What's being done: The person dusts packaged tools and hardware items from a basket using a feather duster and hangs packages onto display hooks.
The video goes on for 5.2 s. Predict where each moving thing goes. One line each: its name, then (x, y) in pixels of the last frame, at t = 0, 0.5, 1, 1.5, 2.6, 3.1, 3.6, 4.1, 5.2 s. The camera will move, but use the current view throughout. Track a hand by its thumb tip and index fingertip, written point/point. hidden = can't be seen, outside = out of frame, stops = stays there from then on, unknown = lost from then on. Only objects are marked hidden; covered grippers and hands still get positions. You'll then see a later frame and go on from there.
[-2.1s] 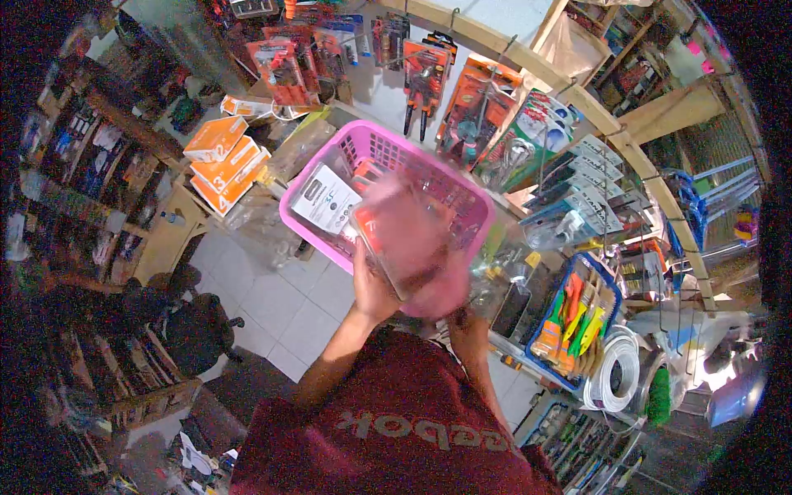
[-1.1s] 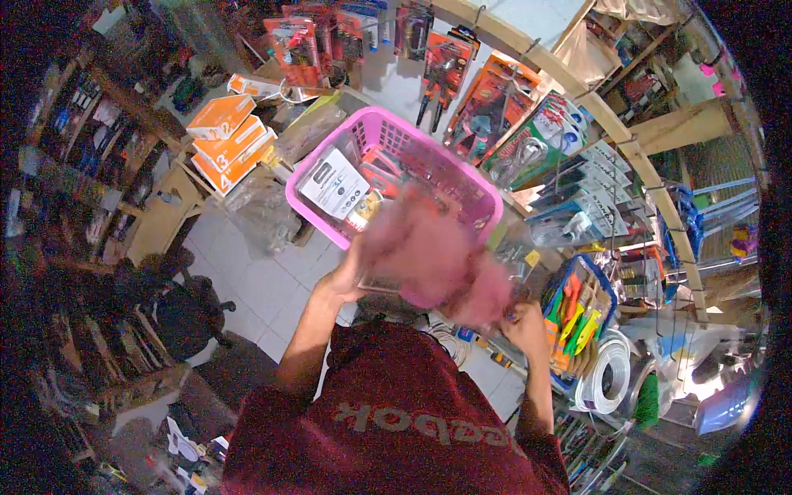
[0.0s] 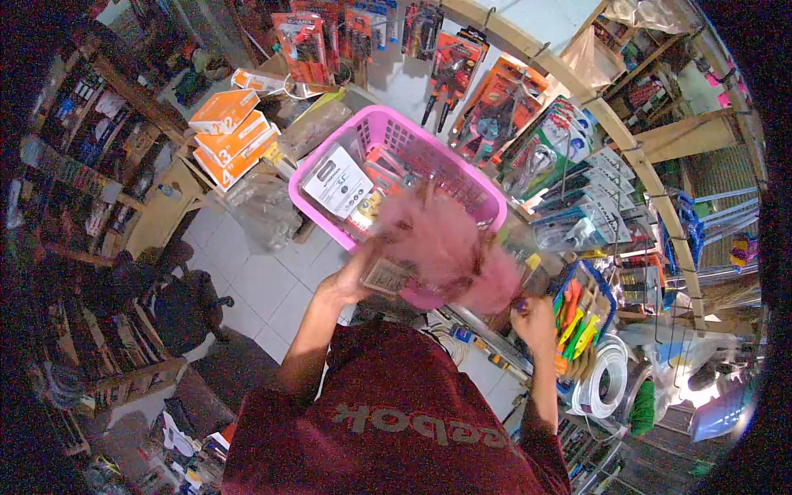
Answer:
pink feather duster: (448, 250) (442, 255) (443, 268) (419, 305) (460, 257) (486, 235) (466, 238) (460, 236) (448, 259)
orange and white Makita blister pack: (396, 257) (401, 250) (414, 235) (423, 233) (426, 249) (424, 252) (419, 247) (423, 240) (423, 247)
left hand: (370, 238)/(398, 245) (375, 232)/(404, 239) (387, 231)/(411, 244) (389, 238)/(411, 244) (408, 243)/(421, 249) (420, 264)/(431, 240) (415, 271)/(411, 227) (413, 258)/(417, 213) (412, 262)/(415, 226)
right hand: (509, 318)/(518, 313) (512, 311)/(521, 308) (510, 311)/(519, 307) (507, 321)/(515, 318) (524, 315)/(531, 315) (520, 310)/(528, 309) (508, 311)/(513, 316) (498, 309)/(502, 316) (494, 316)/(501, 321)

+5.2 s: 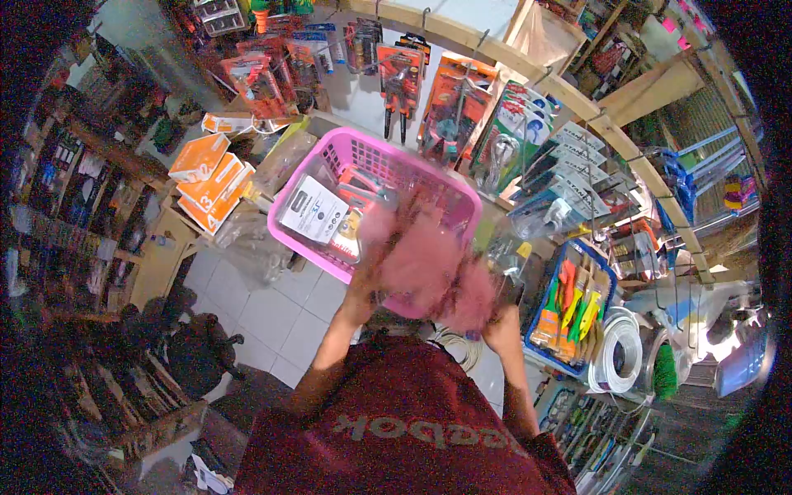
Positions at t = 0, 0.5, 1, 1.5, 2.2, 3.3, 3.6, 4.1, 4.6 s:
pink feather duster: (428, 266) (487, 255) (498, 295) (510, 275) (473, 336) (405, 278) (419, 251) (442, 279) (483, 304)
orange and white Makita blister pack: (396, 260) (409, 279) (440, 300) (440, 308) (407, 287) (298, 232) (304, 234) (362, 233) (444, 247)
left hand: (386, 276)/(385, 240) (375, 276)/(399, 260) (410, 291)/(423, 289) (412, 305)/(435, 296) (373, 290)/(402, 274) (284, 255)/(314, 226) (280, 251)/(319, 223) (330, 259)/(375, 226) (410, 267)/(457, 240)
right hand: (484, 313)/(492, 318) (528, 319)/(533, 314) (562, 332)/(565, 327) (571, 315)/(577, 310) (554, 314)/(555, 308) (478, 311)/(487, 312) (476, 317)/(484, 317) (502, 324)/(508, 325) (539, 332)/(547, 334)

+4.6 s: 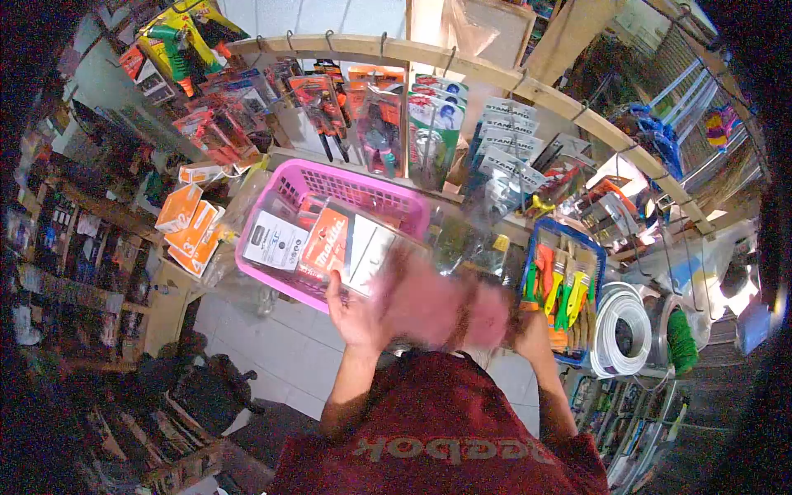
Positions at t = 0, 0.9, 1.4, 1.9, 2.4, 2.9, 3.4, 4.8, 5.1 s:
pink feather duster: (443, 306) (411, 243) (368, 237) (393, 242) (446, 238) (455, 255) (392, 283) (304, 336) (317, 331)
orange and white Makita blister pack: (356, 254) (295, 260) (268, 256) (303, 261) (360, 269) (395, 279) (348, 303) (268, 295) (264, 294)
left hand: (328, 278)/(368, 245) (272, 285)/(303, 251) (241, 276)/(278, 248) (265, 281)/(305, 259) (314, 278)/(364, 253) (362, 289)/(398, 266) (333, 283)/(344, 263) (237, 295)/(263, 288) (235, 307)/(257, 283)
right hand: (510, 326)/(519, 327) (454, 309)/(457, 301) (409, 309)/(416, 312) (421, 321)/(430, 316) (471, 321)/(475, 316) (488, 320)/(491, 312) (435, 349)/(440, 339) (368, 356)/(374, 352) (385, 352)/(392, 355)

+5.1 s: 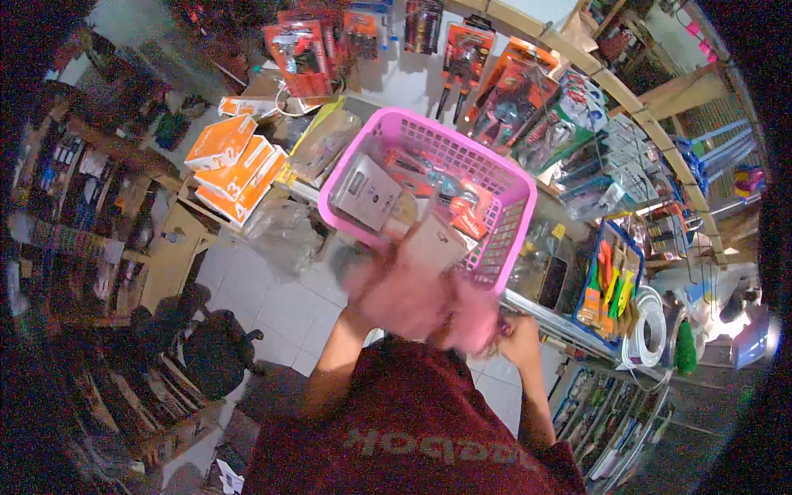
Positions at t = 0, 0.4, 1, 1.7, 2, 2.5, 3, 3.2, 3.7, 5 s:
pink feather duster: (421, 301) (499, 244) (533, 238) (519, 261) (529, 262) (503, 327) (460, 308) (473, 269) (552, 238) (519, 246)
orange and white Makita blister pack: (423, 257) (452, 276) (531, 268) (527, 290) (528, 294) (510, 281) (432, 258) (393, 261) (465, 228) (465, 317)
left hand: (381, 273)/(403, 242) (422, 280)/(448, 256) (524, 301)/(509, 235) (510, 289)/(517, 266) (495, 294)/(511, 267) (467, 283)/(494, 261) (399, 270)/(413, 243) (397, 284)/(404, 235) (457, 248)/(469, 209) (404, 320)/(446, 290)
right hand: (500, 325)/(506, 328) (522, 323)/(526, 317) (546, 312)/(549, 315) (570, 303)/(570, 300) (585, 295)/(581, 291) (574, 291)/(570, 286) (542, 307)/(541, 300) (536, 316)/(536, 302) (567, 318)/(569, 318) (595, 269)/(595, 264)

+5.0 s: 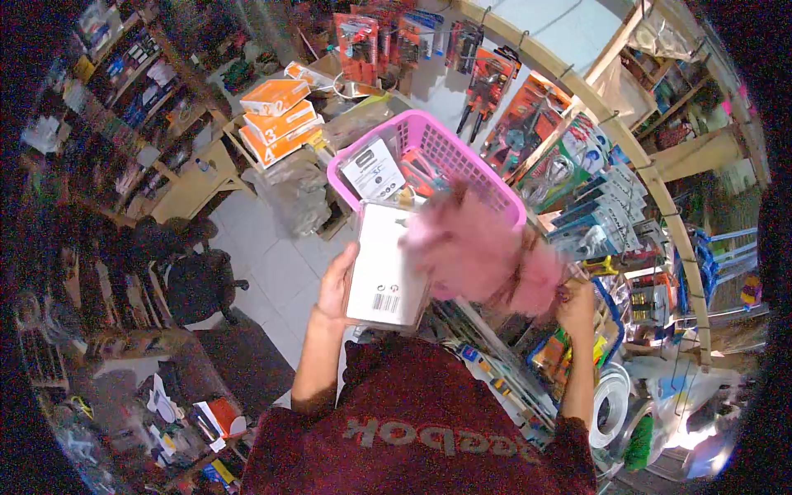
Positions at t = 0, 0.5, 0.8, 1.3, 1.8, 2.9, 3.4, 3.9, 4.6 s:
pink feather duster: (485, 256) (447, 251) (420, 229) (391, 248) (402, 268) (492, 265) (469, 300) (438, 311) (445, 285)
orange and white Makita blister pack: (389, 266) (359, 245) (364, 233) (408, 204) (425, 202) (457, 277) (435, 269) (404, 244) (376, 217)
left hand: (336, 242)/(381, 236) (324, 232)/(363, 227) (329, 205)/(384, 206) (357, 198)/(399, 206) (375, 201)/(423, 199) (426, 248)/(449, 240) (390, 251)/(428, 245) (361, 219)/(386, 209) (341, 189)/(377, 196)
right hand: (555, 304)/(557, 300) (526, 294)/(533, 290) (464, 301)/(467, 294) (430, 330)/(435, 326) (448, 340)/(452, 335) (551, 332)/(550, 322) (552, 309)/(552, 297) (536, 302)/(541, 295) (530, 307)/(541, 306)

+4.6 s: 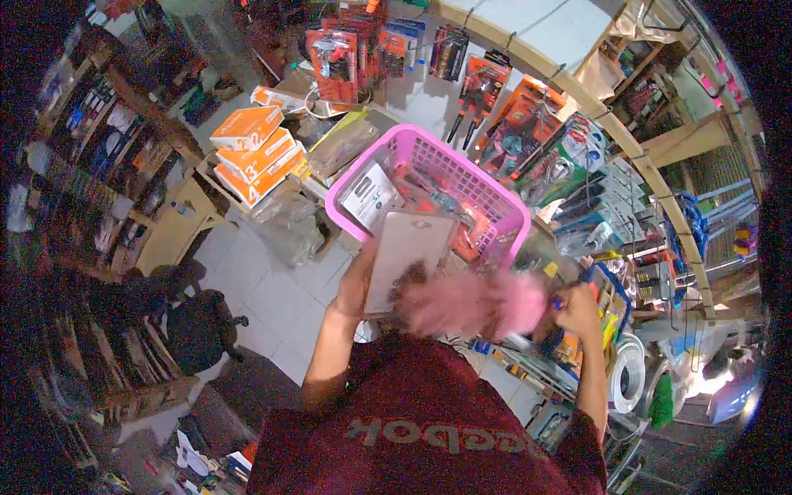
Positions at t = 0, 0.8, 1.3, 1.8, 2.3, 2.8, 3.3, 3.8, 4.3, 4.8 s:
pink feather duster: (470, 304) (518, 269) (511, 328) (532, 254) (521, 273) (488, 270) (480, 273) (479, 276) (487, 283) (483, 285)
orange and white Makita blister pack: (407, 262) (442, 270) (484, 290) (491, 301) (356, 139) outside outside outside outside outside
left hand: (367, 241)/(400, 237) (421, 249)/(447, 233) (479, 279)/(495, 267) (493, 296)/(519, 279) (386, 146)/(377, 111) outside outside outside outside (406, 160)/(376, 134)
right hand: (554, 311)/(563, 307) (585, 306)/(589, 300) (586, 317)/(587, 310) (583, 295)/(583, 283) (577, 305)/(577, 300) (535, 320)/(541, 317) (523, 326)/(525, 329) (523, 335)/(525, 331) (524, 340)/(530, 340) (523, 340)/(525, 338)

